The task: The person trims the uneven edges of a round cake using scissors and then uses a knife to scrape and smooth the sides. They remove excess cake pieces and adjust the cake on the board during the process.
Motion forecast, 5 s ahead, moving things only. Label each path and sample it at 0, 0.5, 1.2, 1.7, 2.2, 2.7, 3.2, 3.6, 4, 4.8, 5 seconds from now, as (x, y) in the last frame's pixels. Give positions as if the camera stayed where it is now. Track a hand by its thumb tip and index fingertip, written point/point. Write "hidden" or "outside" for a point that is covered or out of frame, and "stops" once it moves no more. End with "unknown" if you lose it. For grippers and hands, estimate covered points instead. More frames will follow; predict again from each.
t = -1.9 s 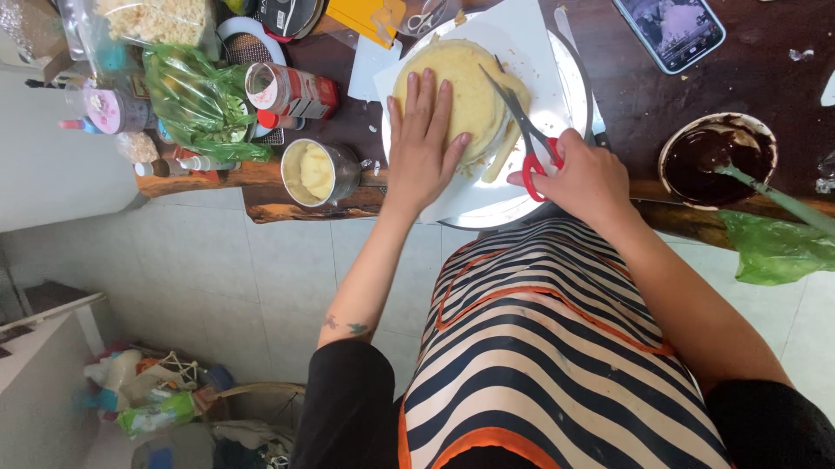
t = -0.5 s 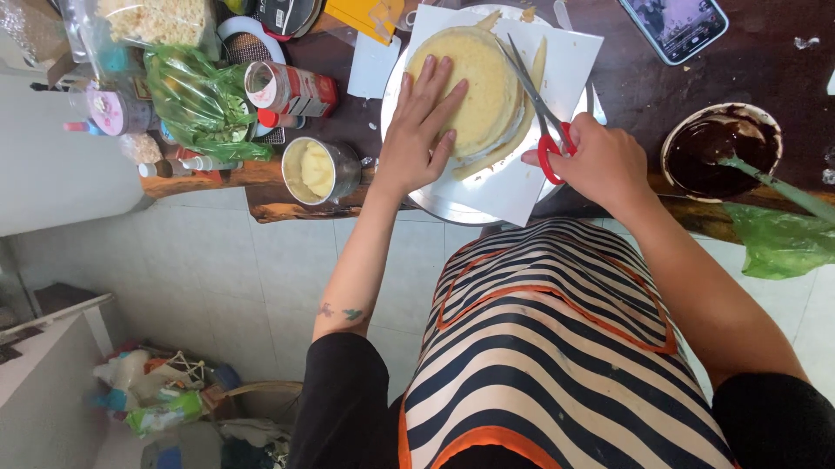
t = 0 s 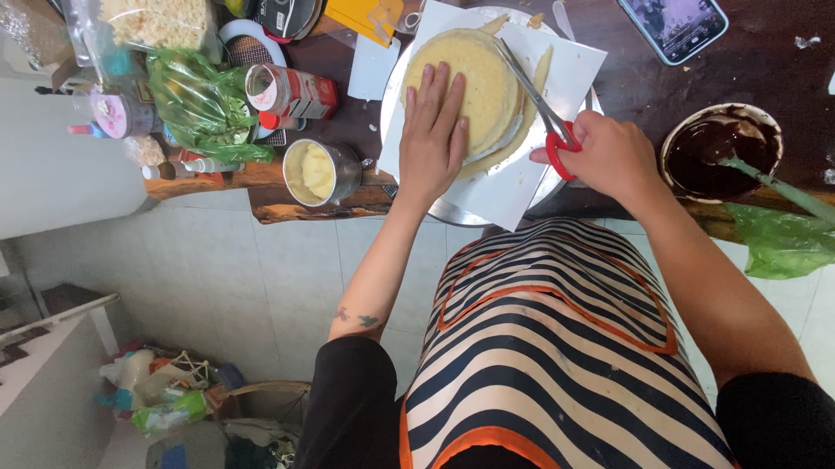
red-handled scissors: (547, 113) (551, 103) (557, 110) (554, 93) (561, 109) (564, 123) (565, 118) (557, 136) (552, 150) (554, 151) (546, 154)
round yellow sponge cake: (463, 94) (466, 96) (471, 97) (470, 96) (481, 107) (483, 111) (481, 113) (477, 125) stops
square white cake board: (492, 113) (490, 114) (483, 109) (482, 109) (484, 111) (485, 116) (485, 119) (486, 124) stops
left hand: (461, 119)/(460, 75) (460, 123)/(465, 81) (486, 116)/(458, 72) (483, 115)/(458, 69) (482, 134)/(479, 82) (497, 125)/(467, 77) (499, 131)/(471, 79) (487, 154)/(485, 95) (487, 154)/(469, 102) (483, 148)/(463, 102) (482, 149)/(461, 104)
right hand: (544, 158)/(585, 153) (569, 136)/(594, 133) (569, 147)/(595, 146) (569, 128)/(604, 121) (559, 163)/(603, 142) (555, 178)/(601, 163) (578, 160)/(614, 154) (566, 184)/(599, 175) (550, 200)/(588, 193) (548, 212)/(597, 192) (539, 218)/(590, 194)

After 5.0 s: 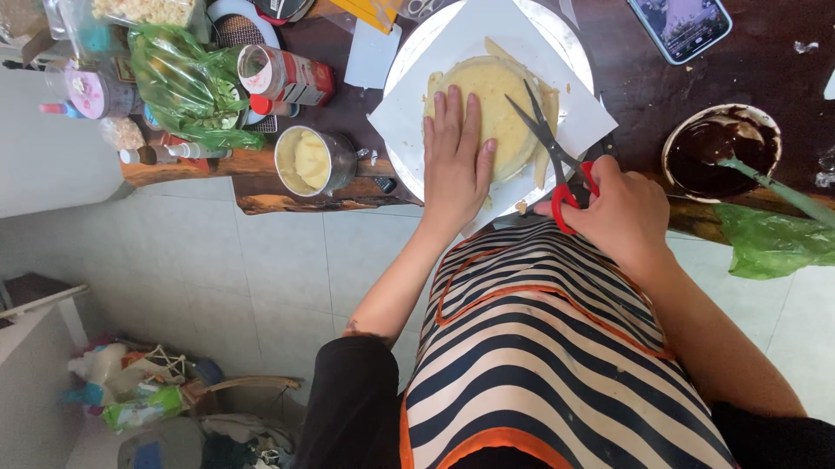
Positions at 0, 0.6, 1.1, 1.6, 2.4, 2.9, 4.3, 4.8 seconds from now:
red-handled scissors: (553, 150) (562, 119) (575, 87) (571, 68) (595, 124) (581, 116) (549, 137) (562, 142)
long sponge cake strip: hidden hidden (485, 185) (476, 183) (445, 172) (437, 165) stops
left hand: (491, 142)/(473, 95) (499, 139)/(470, 96) (434, 178)/(386, 176) (415, 189)/(409, 190) (379, 148)/(385, 142) (385, 194)/(404, 184) (393, 195)/(416, 183) (408, 205)/(432, 193)
right hand: (544, 214)/(596, 192) (563, 171)/(615, 155) (614, 118)/(652, 111) (618, 94)/(651, 66) (654, 128)/(665, 91) (639, 111)/(631, 67) (600, 133)/(591, 98) (618, 139)/(624, 120)

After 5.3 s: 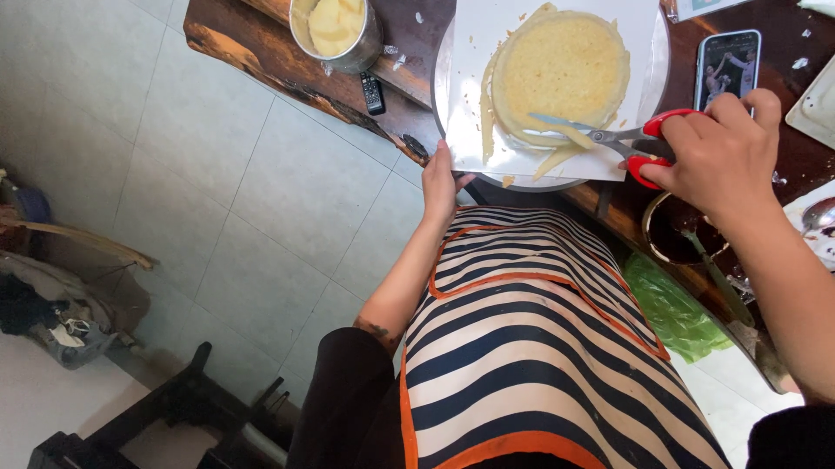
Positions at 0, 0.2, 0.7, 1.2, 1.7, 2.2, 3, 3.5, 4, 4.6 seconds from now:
red-handled scissors: (609, 138) (616, 139) (602, 132) (601, 134) (611, 132) (614, 129) (602, 117) (609, 113) (607, 103) (599, 101)
round yellow sponge cake: (560, 78) (563, 76) (567, 71) (572, 70) (575, 66) (580, 61) (582, 54) (579, 48) (575, 42) (572, 38)
square white cake board: (551, 76) (550, 74) (551, 71) (553, 75) (556, 75) (561, 73) (558, 70) (554, 64) (559, 64) (561, 62)
long sponge cake strip: (487, 104) (488, 103) (491, 99) (496, 103) (503, 113) (519, 128) (541, 127) (555, 124) (567, 119) (573, 113)
sponge cake strip: hidden hidden hidden hidden hidden hidden hidden (497, 34) (490, 47) (487, 53)
left hand: (440, 144)/(460, 143) (446, 150)/(464, 145) (465, 166)/(477, 158) (482, 173)/(498, 174) (512, 190)/(523, 192) (503, 188)/(501, 182) (503, 192)/(502, 191) (509, 196)/(511, 191) (508, 196)/(513, 187) (519, 203)/(525, 195)
right hand: (644, 165)/(672, 137) (658, 168)/(684, 149) (634, 163)/(667, 142) (622, 166)/(660, 143) (636, 163)/(670, 147) (641, 164)/(667, 146) (628, 153)/(664, 138) (641, 154)/(673, 136) (641, 141)/(662, 132) (634, 139)/(651, 128)

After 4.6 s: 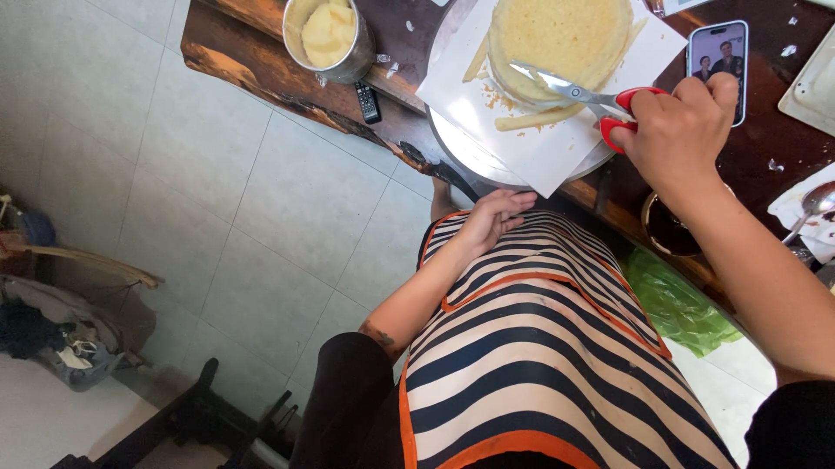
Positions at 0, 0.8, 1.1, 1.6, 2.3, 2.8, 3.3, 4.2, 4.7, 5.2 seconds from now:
red-handled scissors: (590, 99) (655, 9) (686, 21) (656, 18) (591, 7) (675, 31) (672, 62) outside outside outside
long sponge cake strip: (565, 112) (571, 115) (592, 117) (592, 117) (592, 117) (574, 120) (579, 119) (564, 71) (568, 74) (556, 70)
sponge cake strip: (478, 57) (485, 42) (495, 40) (495, 40) (495, 40) (495, 40) (495, 40) hidden hidden hidden
left hand: (517, 203)/(522, 195) (485, 188)/(490, 189) (527, 148)/(525, 127) (583, 112)/(595, 85) (546, 59)/(550, 34) (504, 135)/(499, 109) (511, 150)/(511, 139) outside (557, 23)/outside (547, 18)/outside
right hand: (626, 134)/(642, 122) (715, 77)/(736, 36) (692, 71)/(713, 56) (640, 65)/(663, 62) (616, 48)/(628, 35) (654, 70)/(662, 39) (665, 98)/(676, 87) outside (605, 20)/(617, 3) (597, 19)/outside

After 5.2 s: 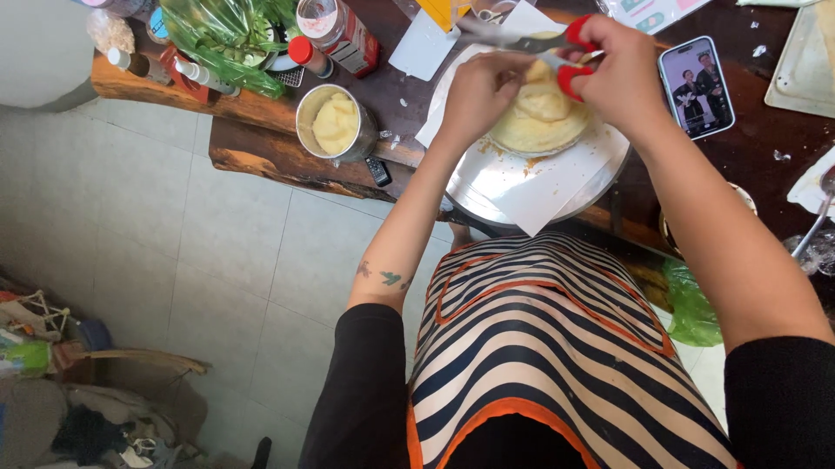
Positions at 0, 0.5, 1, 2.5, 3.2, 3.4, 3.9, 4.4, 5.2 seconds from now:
red-handled scissors: (538, 46) (632, 39) (648, 94) (591, 24) (564, 48) (567, 49) (548, 47) (662, 89) (365, 85)
sponge cake strip: hidden (474, 107) (487, 59) (547, 72) (524, 60) stops
left hand: (519, 81)/(525, 63) (471, 128)/(468, 89) (439, 80)/(438, 71) (504, 67)/(511, 51) (489, 111)/(499, 98) (503, 114)/(504, 90) (515, 114)/(542, 63) (431, 91)/(434, 68) (386, 110)/(391, 107)
right hand: (563, 74)/(569, 50) (629, 73)/(649, 65) (632, 127)/(651, 121) (586, 78)/(601, 66) (574, 102)/(593, 86) (562, 101)/(589, 83) (552, 109)/(571, 75) (633, 118)/(653, 116) (385, 171)/(393, 145)

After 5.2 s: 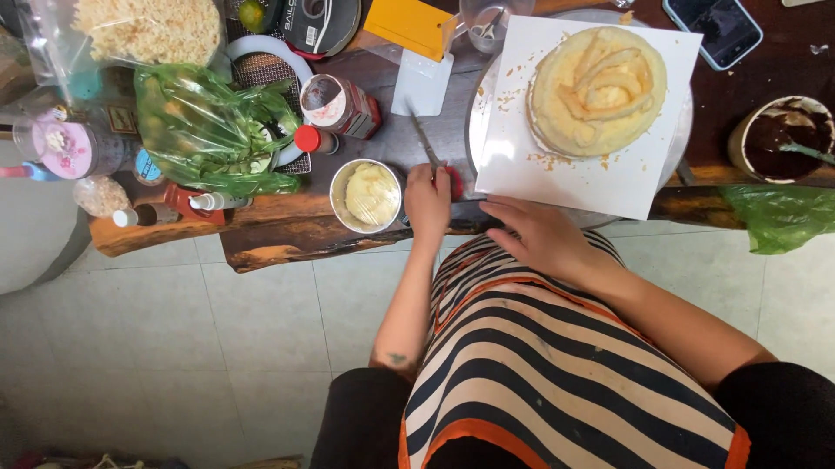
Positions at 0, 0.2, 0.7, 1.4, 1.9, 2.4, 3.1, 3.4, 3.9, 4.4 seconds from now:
red-handled scissors: (433, 159) (447, 176) (455, 141) stops
round yellow sponge cake: (598, 92) (598, 92) (598, 92) (598, 92) (598, 92) (598, 92) (536, 106) (531, 117) (535, 105) (532, 101)
square white cake board: (586, 115) (586, 115) (586, 115) (586, 115) (586, 115) (586, 115) (561, 115) (553, 122) (551, 118) (555, 111)
round metal cake turntable: (581, 121) (581, 121) (581, 121) (581, 121) (581, 121) (581, 121) (555, 124) (546, 133) (550, 123) (554, 120)
white plastic scraper: (421, 83) (421, 83) (427, 76) (402, 90) (400, 81) (665, 233) outside outside (653, 22) (665, 58)
long sponge cake strip: (604, 113) (604, 113) (604, 113) (604, 113) (604, 113) (604, 113) (543, 125) (537, 137) (543, 125) (545, 117)
sponge cake strip: (583, 68) (583, 68) (583, 68) (583, 68) (583, 68) (583, 68) (519, 84) (512, 96) (513, 88) (508, 92)
left hand: (441, 167)/(441, 161) (446, 158)/(442, 162) (446, 92)/(419, 74) (433, 95)/(424, 35) (401, 81)/(370, 28) (644, 221)/(646, 194) (595, 231)/(573, 238) (548, 224)/(525, 223) (570, 225)/(555, 227) (623, 234)/(611, 219)
right hand: (490, 235)/(484, 206) (504, 240)/(497, 219) (567, 235)/(563, 215) (576, 234)/(574, 219) (607, 218)/(599, 203) (726, 176)/(670, 144) outside unknown

